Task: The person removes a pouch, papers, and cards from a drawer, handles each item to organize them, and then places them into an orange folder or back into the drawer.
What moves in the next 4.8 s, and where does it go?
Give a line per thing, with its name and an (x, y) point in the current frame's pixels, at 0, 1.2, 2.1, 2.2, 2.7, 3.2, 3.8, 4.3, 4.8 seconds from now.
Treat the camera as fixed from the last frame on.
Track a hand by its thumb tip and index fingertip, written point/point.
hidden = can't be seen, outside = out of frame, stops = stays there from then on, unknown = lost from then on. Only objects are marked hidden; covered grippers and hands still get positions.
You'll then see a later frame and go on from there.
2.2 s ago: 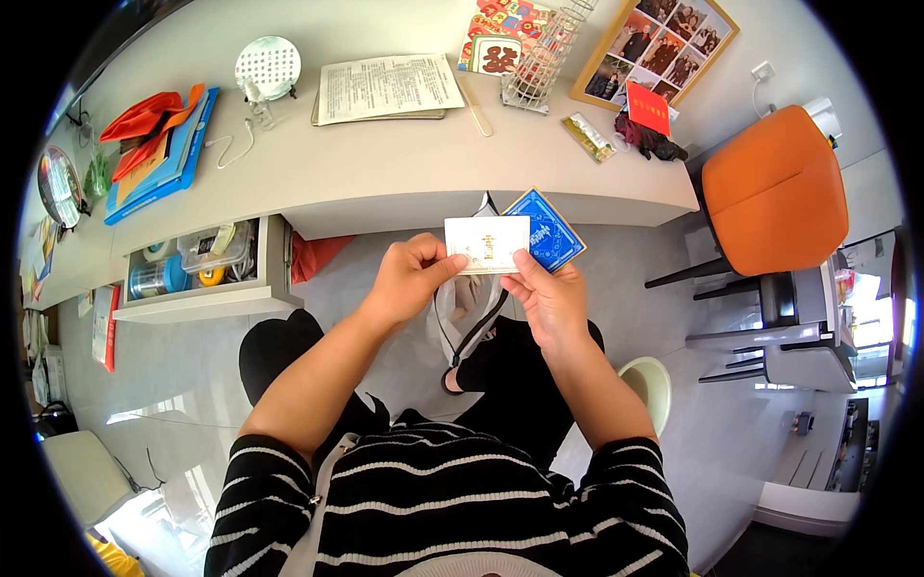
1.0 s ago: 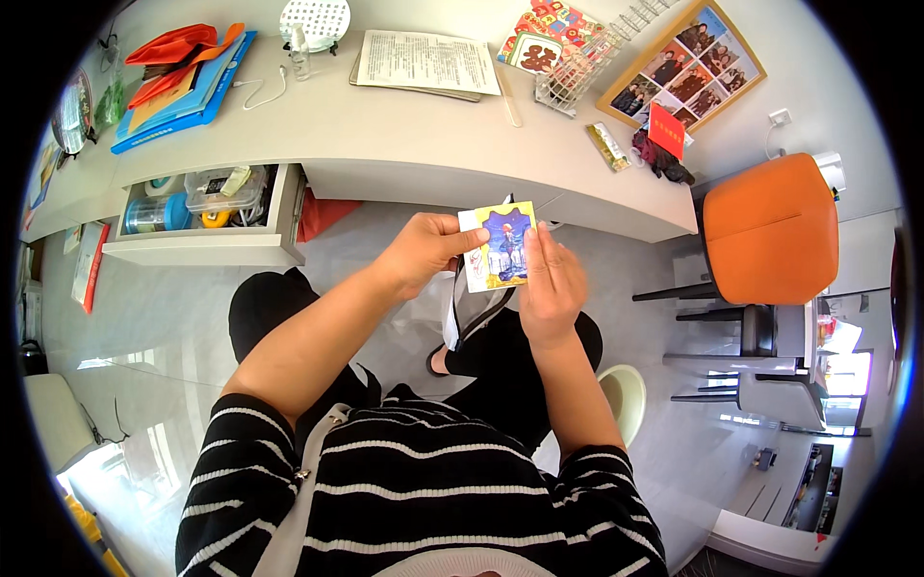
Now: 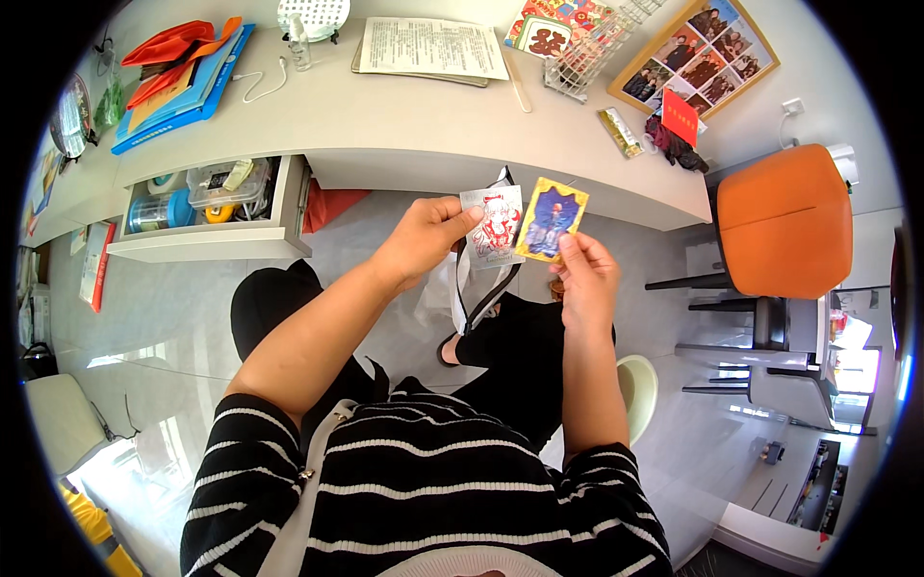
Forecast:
white card with red drawing: (494, 225) (472, 212) (441, 200) (438, 199) (450, 201) (449, 175) (438, 192) (414, 178) (404, 193)
yellow-bordered card with blue back: (550, 221) (509, 229) (466, 202) (467, 200) (496, 186) (479, 202) (479, 187) (439, 201) (413, 228)
translucent pouch with black zipper: (471, 286) (466, 296) (445, 289) (448, 286) (446, 275) (451, 268) (443, 270) (442, 268) (410, 289)
left hand: (480, 213)/(487, 223) (488, 219)/(486, 237) (453, 226)/(451, 248) (447, 224)/(445, 248) (436, 214)/(441, 237) (436, 204)/(444, 221) (429, 211)/(430, 230) (420, 212)/(431, 225) (399, 244)/(407, 259)
right hand: (565, 236)/(560, 233) (525, 245)/(524, 241) (488, 210)/(478, 210) (488, 206)/(474, 210) (503, 204)/(493, 208) (497, 222)/(494, 210) (486, 208)/(486, 206) (486, 190)/(476, 197) (449, 193)/(453, 182)

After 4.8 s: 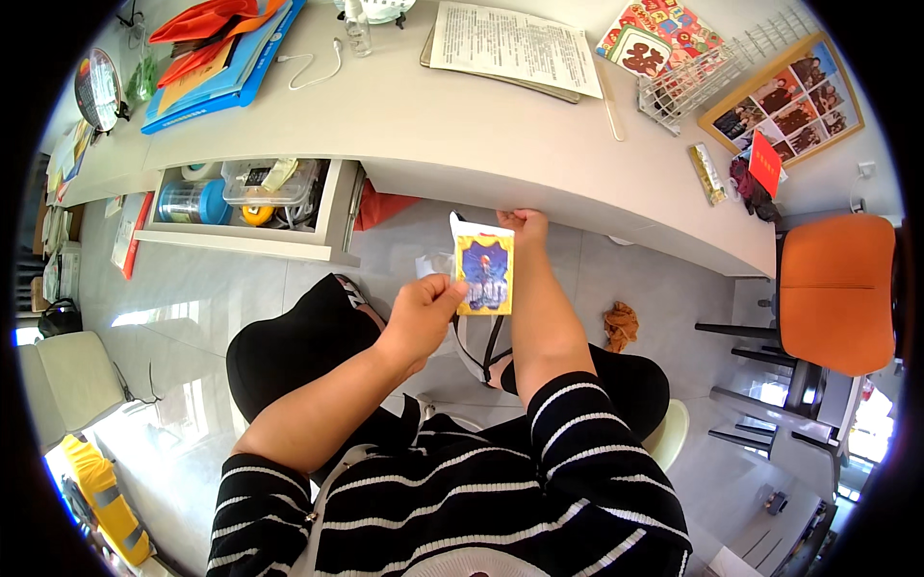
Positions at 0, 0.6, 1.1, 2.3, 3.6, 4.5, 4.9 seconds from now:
white card with red drawing: (476, 229) (547, 288) (538, 185) (465, 206) hidden hidden hidden
yellow-bordered card with blue back: (484, 274) (535, 335) (547, 221) (440, 204) hidden hidden hidden
translucent pouch with black zipper: (469, 335) (490, 399) (491, 366) (508, 350) (553, 296) (539, 296) (571, 300)
wide desk drawer with packets: (491, 193) (502, 242) (501, 247) (526, 230) (510, 195) stops
red envelope with gold characters: (765, 163) (765, 163) (765, 163) (765, 163) (762, 165) (763, 192) (660, 242)
left hand: (463, 283)/(469, 299) (508, 337)/(512, 345) (515, 328)/(512, 338) (516, 311)/(518, 301) (523, 300)/(535, 290) (511, 303)/(524, 297) (556, 246)/(564, 278)
right hand: (517, 210)/(522, 197) (550, 303)/(551, 295) (548, 214)/(553, 197) (522, 248)/(514, 254) (757, 155)/(744, 141) (769, 198)/(763, 202) (700, 237)/(689, 234)

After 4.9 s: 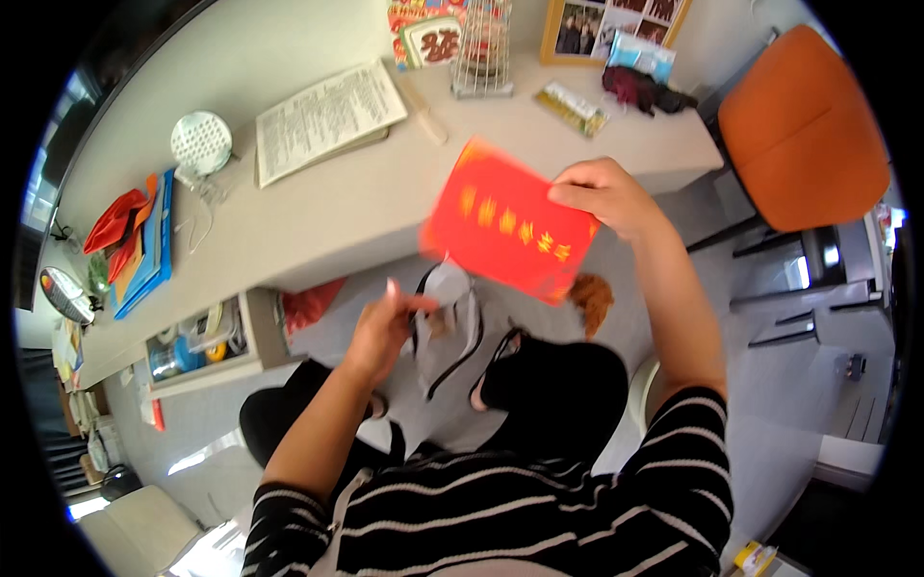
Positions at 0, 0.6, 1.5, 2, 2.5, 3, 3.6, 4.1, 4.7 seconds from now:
translucent pouch with black zipper: (446, 325) (434, 386) (330, 343) (349, 325) (315, 309) (319, 334) (322, 322) (322, 322) (312, 315)
red envelope with gold characters: (510, 222) (419, 297) (394, 326) (397, 333) (379, 334) (360, 351) (364, 400) (357, 395) (374, 363)
left hand: (400, 287)/(436, 305) (400, 311)/(419, 307) (425, 364)/(385, 301) (383, 344)/(408, 324) (366, 325)/(372, 311) (423, 403)/(346, 290) (433, 416)/(359, 308) (429, 399)/(359, 316) (423, 371)/(347, 306)
right hand: (553, 190)/(546, 191) (526, 197)/(504, 198) (434, 316)/(395, 311) (434, 306)/(417, 314) (429, 345)/(421, 326) (396, 386)/(374, 340) (364, 359)/(383, 346) (391, 374)/(387, 348) (409, 361)/(418, 354)

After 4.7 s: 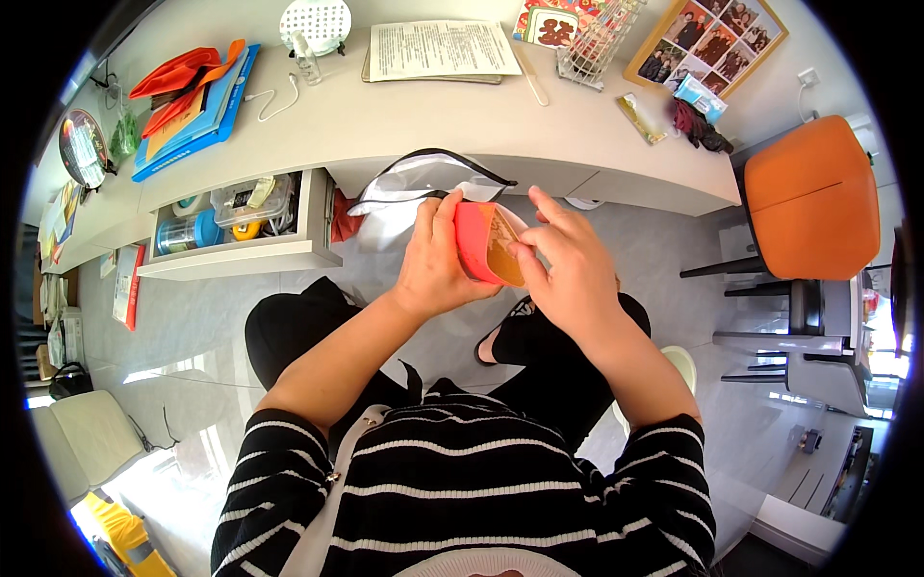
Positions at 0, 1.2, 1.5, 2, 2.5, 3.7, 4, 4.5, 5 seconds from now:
translucent pouch with black zipper: (411, 195) (400, 207) (397, 211) (420, 222) (402, 238) (441, 331) (447, 301) (464, 303) (464, 215)
wide desk drawer with packets: (491, 170) (491, 170) (491, 170) (491, 170) (461, 171) (452, 210) (452, 210) (452, 210) (479, 181)
red envelope with gold characters: (482, 242) (483, 232) (480, 232) (515, 244) (466, 239) (481, 276) (458, 198) (404, 200) hidden
white and gold foil insert: (505, 245) (549, 183) (499, 205) hidden hidden hidden hidden hidden hidden
left hand: (497, 277)/(459, 192) (496, 275)/(440, 200) (500, 272)/(443, 197) (484, 254)/(469, 235) (432, 253)/(437, 256) (444, 265)/(445, 279) (436, 239)/(441, 269) (462, 255)/(458, 270) (470, 213)/(467, 215)
right hand: (521, 245)/(533, 239) (578, 197)/(579, 187) (514, 244)/(519, 225) (549, 219)/(544, 204) (487, 201)/(477, 197) (533, 245)/(527, 244) (504, 191)/(501, 195) (490, 246)/(493, 261) (474, 198)/(476, 201)

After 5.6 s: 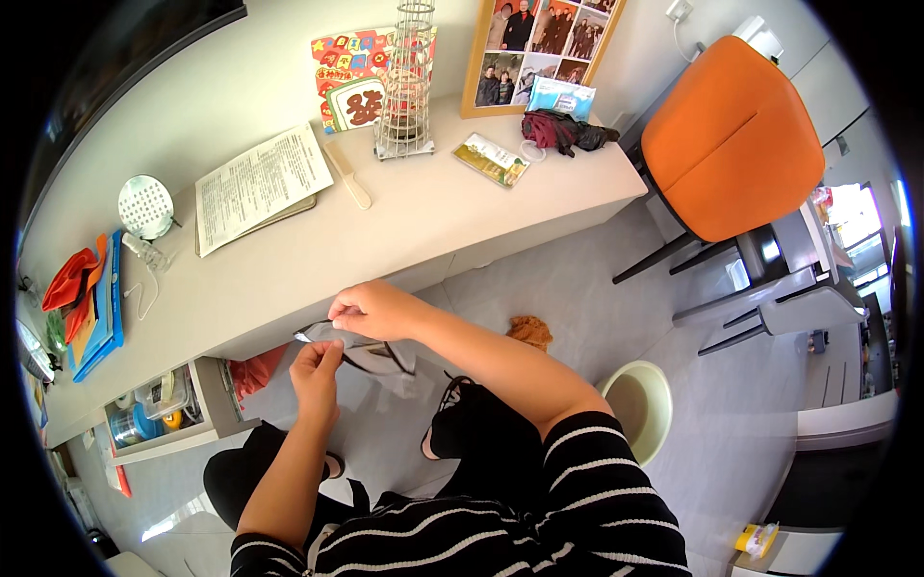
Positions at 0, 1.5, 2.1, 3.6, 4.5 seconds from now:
translucent pouch with black zipper: (368, 353) (380, 369) (375, 452) (328, 476) (344, 508)
blue and pink wipes pack: (560, 98) (510, 159) (374, 350) (358, 393) (344, 430)
left hand: (337, 343)/(337, 348) (371, 374)/(373, 371) (360, 394)/(361, 379) (313, 403)/(329, 391) (328, 407)/(348, 411)
right hand: (340, 323)/(336, 317) (545, 124)/(544, 117) (408, 303)/(409, 296) (413, 343)/(414, 306) (342, 369)/(352, 397)

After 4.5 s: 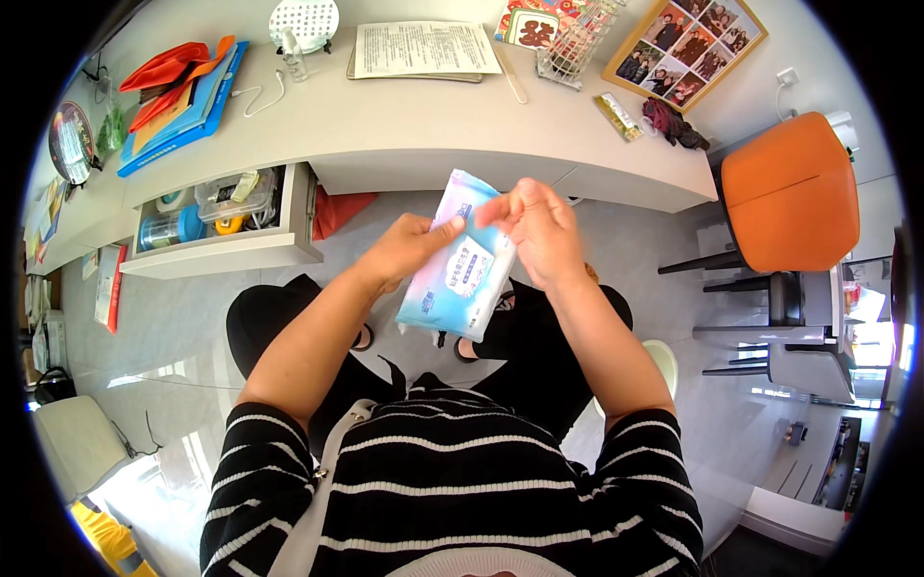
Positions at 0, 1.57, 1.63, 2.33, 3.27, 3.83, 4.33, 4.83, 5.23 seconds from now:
translucent pouch with black zipper: (430, 335) (441, 297) (442, 305) (461, 313) stops
blue and pink wipes pack: (462, 257) (472, 249) (474, 256) (532, 234) (464, 234) (457, 246) (479, 238) (480, 236) (490, 211)
left hand: (464, 226)/(464, 247) (448, 218)/(443, 255) (455, 227)/(445, 262) (456, 296)/(467, 274) (469, 208)/(465, 204) (460, 210)/(463, 216) (471, 256)/(465, 246) (472, 251)/(472, 237) (469, 232)/(473, 193)
right hand: (525, 180)/(512, 211) (555, 224)/(554, 232) (545, 229)/(544, 230) (562, 221)/(548, 217) (480, 214)/(480, 213) (474, 215)/(468, 217) (567, 175)/(582, 168) (582, 174)/(572, 194) (511, 212)/(505, 213)

